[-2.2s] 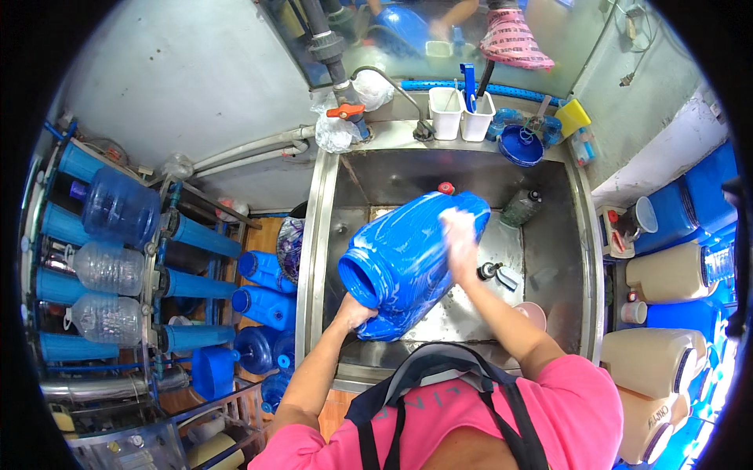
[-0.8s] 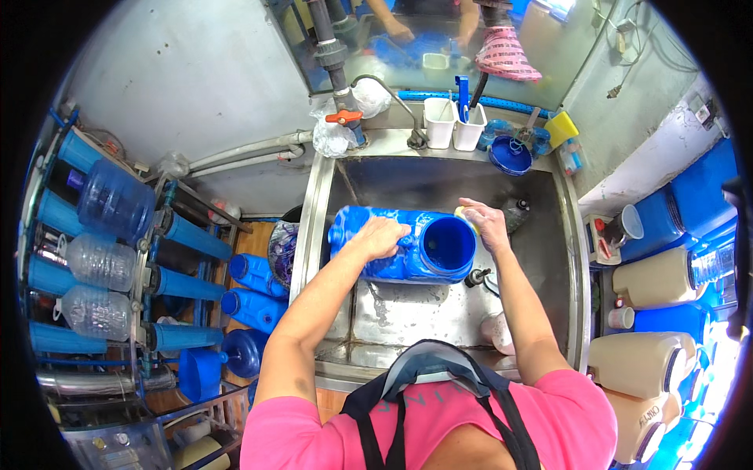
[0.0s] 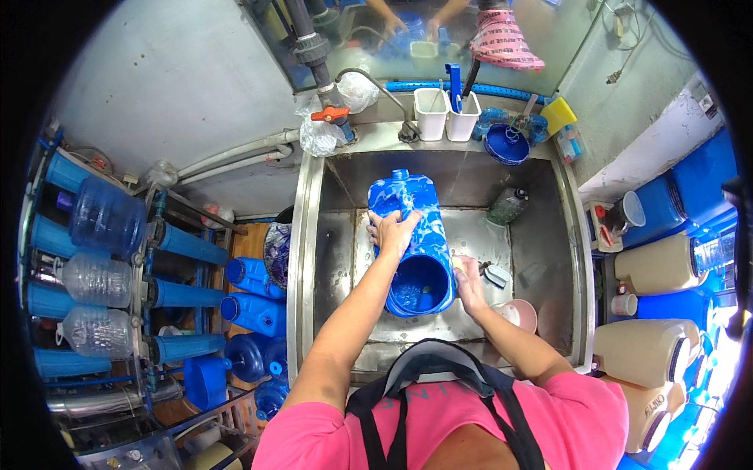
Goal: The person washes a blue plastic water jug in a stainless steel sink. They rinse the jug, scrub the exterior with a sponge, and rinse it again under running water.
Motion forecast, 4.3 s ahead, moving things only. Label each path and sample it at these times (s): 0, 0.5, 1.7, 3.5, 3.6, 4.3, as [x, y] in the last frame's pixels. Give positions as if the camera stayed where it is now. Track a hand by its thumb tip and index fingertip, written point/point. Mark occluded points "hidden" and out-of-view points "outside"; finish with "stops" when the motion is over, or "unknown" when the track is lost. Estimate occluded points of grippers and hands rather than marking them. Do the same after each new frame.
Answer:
blue plastic water jug with spigot: [411, 243] [401, 261] [398, 278] [408, 271] stops
yellow sponge: [459, 266] [428, 301] [467, 281] [419, 244] [434, 230] [472, 212]
left hand: [419, 212]/[405, 221] [364, 240]/[361, 243] [343, 271]/[343, 272] [368, 302]/[364, 291] [365, 305]/[362, 294] [363, 308]/[360, 300]
right hand: [456, 269]/[457, 259] [427, 315]/[426, 299] [459, 289]/[458, 276] [414, 272]/[408, 265] [430, 246]/[425, 241] [462, 211]/[455, 211]

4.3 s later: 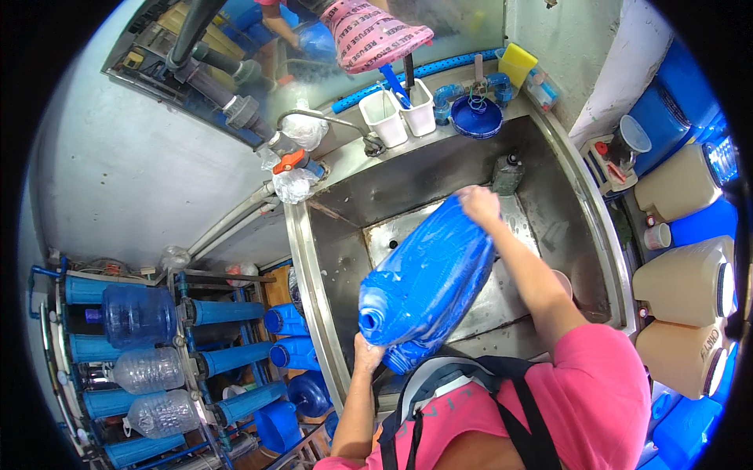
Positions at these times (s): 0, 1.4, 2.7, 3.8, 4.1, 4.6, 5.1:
blue plastic water jug with spigot: [426, 282] [414, 265] [446, 241] [469, 259] [456, 256] [437, 269] [428, 277]
yellow sponge: [469, 197] [398, 303] [503, 191] [530, 231] [535, 241] [418, 316] [516, 307]
left hand: [390, 330]/[385, 322] [372, 293]/[386, 284] [340, 289]/[366, 267] [362, 245]/[360, 237] [359, 257]/[370, 258] [404, 265]/[393, 254] [431, 299]/[425, 285]
right hand: [459, 201]/[452, 202] [404, 312]/[385, 289] [491, 211]/[485, 183] [574, 250]/[570, 239] [517, 249]/[518, 235] [418, 332]/[410, 325] [522, 323]/[512, 309]

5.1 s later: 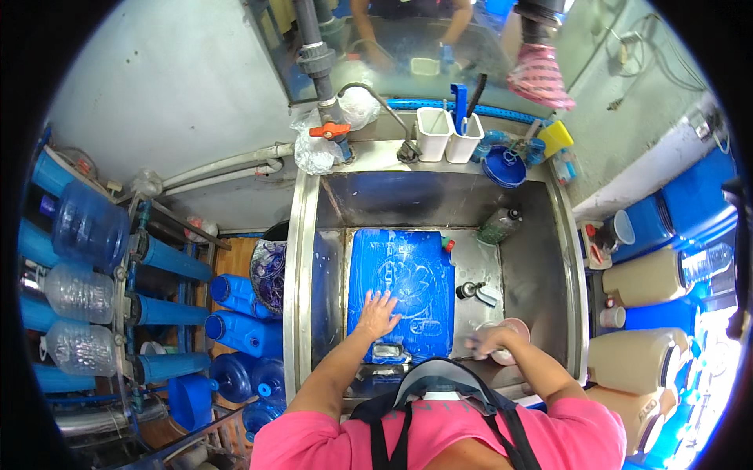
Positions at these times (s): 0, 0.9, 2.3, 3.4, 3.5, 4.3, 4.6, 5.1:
blue plastic water jug with spigot: [401, 294] [408, 291] [425, 319] [433, 324] [432, 323] [397, 302] stops
yellow sponge: [474, 344] [505, 345] [458, 262] [478, 304] [482, 292] [467, 237] [453, 288] [463, 278]
left hand: [398, 316]/[396, 300] [402, 251]/[384, 229] [421, 328]/[403, 287] [450, 346]/[450, 312] [450, 346]/[451, 313] [424, 252]/[415, 250] [419, 251]/[416, 252] [423, 266]/[420, 262]
right hand: [477, 360]/[469, 346] [496, 352]/[486, 353] [456, 266]/[448, 255] [478, 319]/[469, 304] [485, 304]/[477, 291] [461, 252]/[463, 231] [466, 299]/[449, 287] [461, 283]/[459, 272]

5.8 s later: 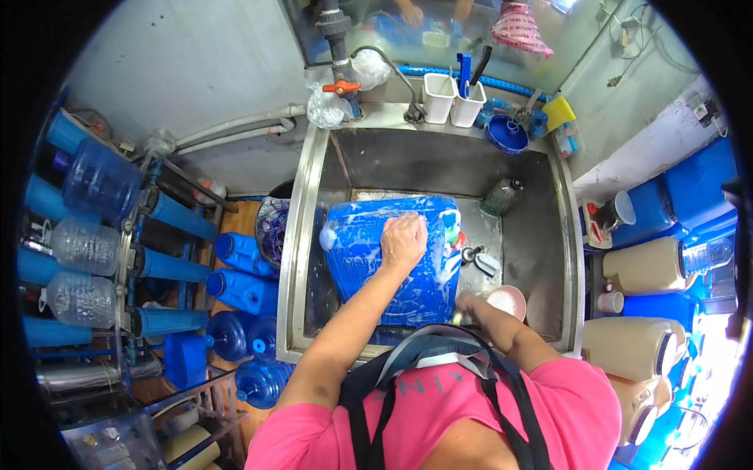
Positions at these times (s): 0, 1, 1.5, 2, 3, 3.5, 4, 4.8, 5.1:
yellow sponge: [458, 315] [449, 247] [503, 310] stops
white scrub brush with blue bristles: [486, 263] [486, 263] [486, 263] [478, 274] [502, 242] [446, 253] [487, 257] [469, 224] [467, 249]
left hand: [423, 224]/[421, 219] [418, 213]/[416, 211] [417, 220]/[416, 215] [427, 243]/[422, 227] [428, 226]/[419, 210] [431, 250]/[422, 206] [439, 278]/[434, 233] [432, 263]/[426, 219] [432, 261]/[426, 216]
right hand: [451, 289]/[454, 290] [459, 257]/[453, 250] [495, 291]/[491, 282] [480, 279]/[484, 265] [493, 219]/[505, 226] [445, 241]/[456, 248] [487, 228]/[481, 234] [474, 200]/[477, 212] [468, 230]/[473, 238]

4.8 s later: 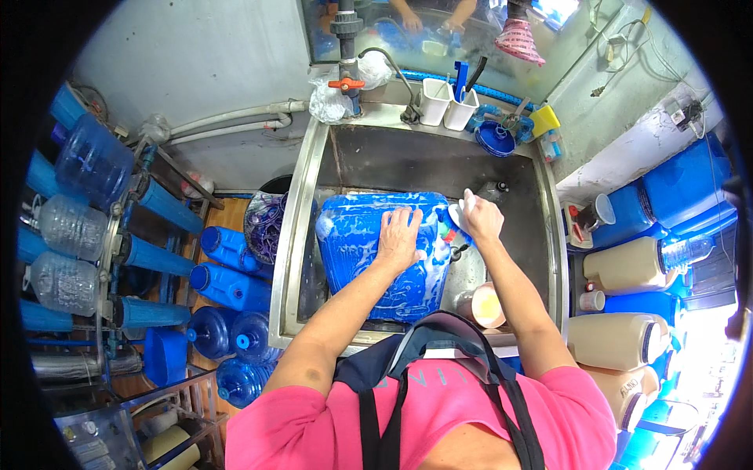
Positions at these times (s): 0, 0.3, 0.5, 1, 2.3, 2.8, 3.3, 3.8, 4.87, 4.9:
white scrub brush with blue bristles: [460, 217] [458, 241] [460, 233] [456, 230] [474, 269] [481, 236] [458, 238] [472, 250] [461, 266] [467, 259]
left hand: [422, 255]/[419, 212] [423, 253]/[418, 210] [423, 254]/[420, 211] [423, 253]/[420, 211] [437, 261]/[441, 222] [444, 252]/[432, 200] [443, 245]/[430, 205] [441, 247]/[432, 208] [437, 267]/[436, 215] [436, 266]/[436, 213]
right hand: [465, 195]/[466, 208] [458, 224]/[462, 234] [473, 211]/[474, 222] [473, 206]/[472, 215] [455, 256]/[457, 253] [482, 211]/[484, 222] [466, 221]/[470, 236] [470, 228]/[478, 242] [464, 252]/[470, 265] [470, 247]/[474, 260]

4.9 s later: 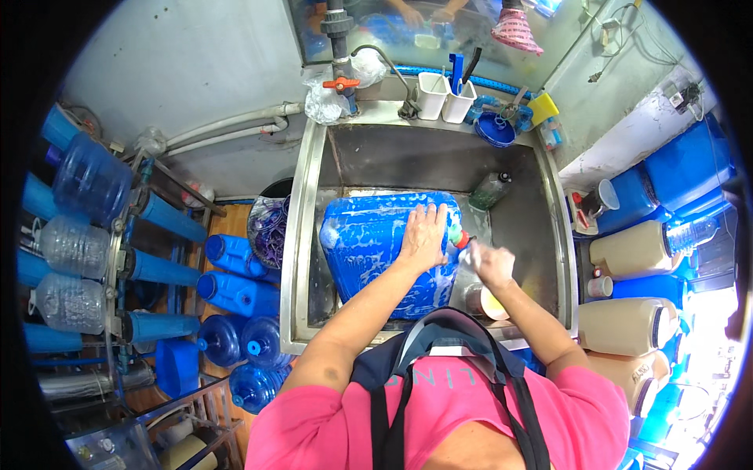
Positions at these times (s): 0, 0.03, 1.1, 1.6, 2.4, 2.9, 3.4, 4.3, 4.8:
white scrub brush with blue bristles: [469, 256] [474, 248] [477, 257] [493, 234] [452, 230] [465, 244] [458, 231] [473, 249] [482, 237]
left hand: [444, 258]/[441, 206] [444, 257]/[441, 204] [451, 246]/[439, 199] [461, 248]/[440, 200] [436, 240]/[430, 186] [433, 252]/[436, 196] [431, 245]/[431, 188] [439, 246]/[440, 202] [446, 237]/[443, 207]
right hand: [470, 241]/[477, 255] [476, 236]/[481, 249] [475, 229]/[473, 230] [481, 209]/[480, 211] [450, 224]/[458, 234] [475, 236]/[468, 234] [449, 236]/[454, 241] [472, 216]/[465, 234] [467, 222]/[472, 221]

